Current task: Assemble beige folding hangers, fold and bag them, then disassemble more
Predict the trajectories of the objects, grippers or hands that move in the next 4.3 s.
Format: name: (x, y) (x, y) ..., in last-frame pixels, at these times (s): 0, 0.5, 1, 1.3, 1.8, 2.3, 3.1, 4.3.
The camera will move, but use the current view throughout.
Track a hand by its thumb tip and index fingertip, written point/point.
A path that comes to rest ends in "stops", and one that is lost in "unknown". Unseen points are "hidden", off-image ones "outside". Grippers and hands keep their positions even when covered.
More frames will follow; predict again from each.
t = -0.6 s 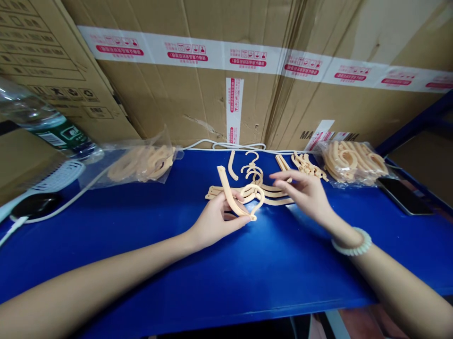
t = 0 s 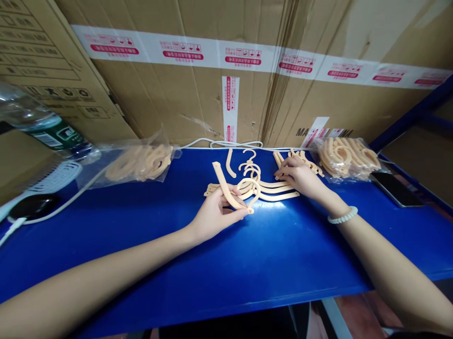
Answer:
beige hanger arm: (226, 190) (226, 190) (224, 189) (224, 188) (225, 189) (230, 188) (224, 186) (233, 208)
beige hanger hook: (251, 187) (251, 186) (249, 185) (248, 184) (241, 196) (245, 197) (256, 166) (254, 181)
beige hanger arm: (278, 161) (277, 163) (293, 150) (268, 153) (279, 182) (272, 188) (278, 194) (282, 210)
left hand: (250, 212)/(238, 195) (249, 213)/(238, 195) (249, 210)/(236, 193) (249, 210)/(236, 191) (249, 210)/(238, 190) (251, 215)/(241, 200) (218, 186)/(213, 180) (226, 213)/(220, 214)
right hand: (280, 174)/(274, 177) (279, 176)/(273, 178) (298, 154)/(294, 152) (282, 172)/(279, 172) (259, 203)/(258, 196) (254, 213)/(254, 208) (287, 195)/(288, 192) unknown

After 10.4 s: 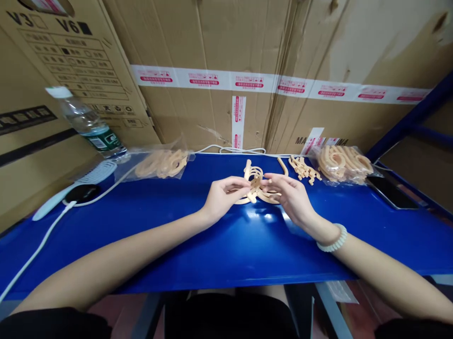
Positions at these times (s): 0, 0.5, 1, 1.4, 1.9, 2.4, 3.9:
beige hanger arm: (247, 173) (233, 197) (233, 199) (234, 202) (233, 199) (235, 188) (232, 184)
beige hanger hook: (263, 184) (270, 186) (261, 178) (262, 179) (266, 184) (264, 183) (248, 181)
left hand: (252, 189)/(249, 187) (248, 198)/(240, 200) (249, 199)/(239, 203) (249, 202)/(241, 206) (252, 203)/(243, 205) (253, 202)/(243, 190) (256, 203)/(245, 194)
right hand: (272, 178)/(266, 176) (262, 193)/(263, 191) (259, 195)/(259, 197) (258, 195)/(261, 198) (258, 197)/(262, 200) (256, 199)/(260, 202) (296, 160)/(292, 158)

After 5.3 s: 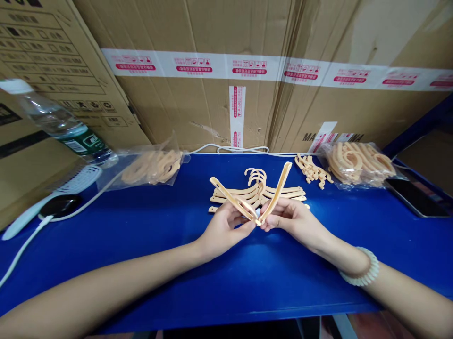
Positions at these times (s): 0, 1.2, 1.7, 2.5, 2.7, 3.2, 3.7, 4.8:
beige hanger arm: hidden hidden (234, 213) (244, 209) (242, 203) (236, 185) (240, 185) hidden
beige hanger arm: hidden hidden hidden (278, 211) (276, 201) (273, 188) (274, 187) hidden
beige hanger arm: (231, 199) (228, 197) (230, 193) (246, 220) (244, 210) (241, 193) (242, 192) (237, 187)
beige hanger hook: (249, 208) (249, 190) (266, 175) (259, 187) (256, 177) (254, 165) (256, 163) (252, 159)
beige hanger arm: (277, 193) (292, 193) (283, 206) (279, 218) (277, 206) (274, 193) (275, 192) (276, 186)
beige folding hanger: (258, 185) (258, 185) (258, 185) (258, 185) (255, 181) (254, 170) (255, 169) (252, 165)
beige folding hanger: (260, 189) (260, 189) (260, 189) (260, 189) (257, 185) (255, 173) (256, 172) (253, 168)
beige folding hanger: (260, 195) (260, 195) (260, 195) (260, 195) (258, 189) (256, 177) (257, 176) (254, 171)
left hand: (260, 226)/(249, 213) (258, 218)/(247, 211) (230, 192)/(226, 187) (241, 216)/(237, 221) (239, 212)/(241, 213) (237, 206)/(240, 196) (242, 214)/(239, 190) (240, 205)/(238, 178)
right hand: (263, 219)/(261, 212) (269, 211)/(273, 205) (295, 207)/(293, 209) (297, 214)/(294, 217) (290, 203)/(289, 203) (286, 191)/(286, 195) (290, 188)/(274, 183) (319, 164)/(311, 159)

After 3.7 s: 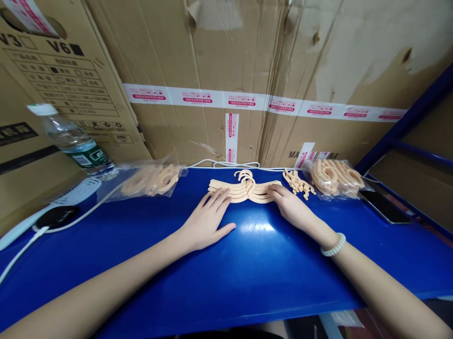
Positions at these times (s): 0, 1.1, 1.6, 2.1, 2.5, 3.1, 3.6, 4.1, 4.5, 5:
beige hanger arm: (234, 201) (230, 197) (230, 197) (230, 197) (230, 197) (230, 197) (230, 197) (229, 199) (229, 200) (224, 194)
beige hanger arm: (263, 202) (264, 196) (264, 196) (264, 196) (264, 196) (264, 196) (264, 196) (264, 196) (264, 199) (261, 191)
small beige hanger clip piece: hidden hidden hidden hidden (302, 182) (303, 170) (295, 178) (304, 168) (304, 180) (299, 180)
left hand: (234, 223)/(232, 200) (233, 214)/(230, 190) (229, 212)/(229, 205) (229, 213)/(231, 200) (229, 212)/(232, 197) (228, 212)/(231, 196) (226, 209)/(232, 197) (222, 202)/(229, 194) (221, 199)/(230, 197) (216, 196)/(226, 193)
right hand: (277, 199)/(263, 194) (300, 177)/(294, 173) (305, 182)/(300, 178) unknown

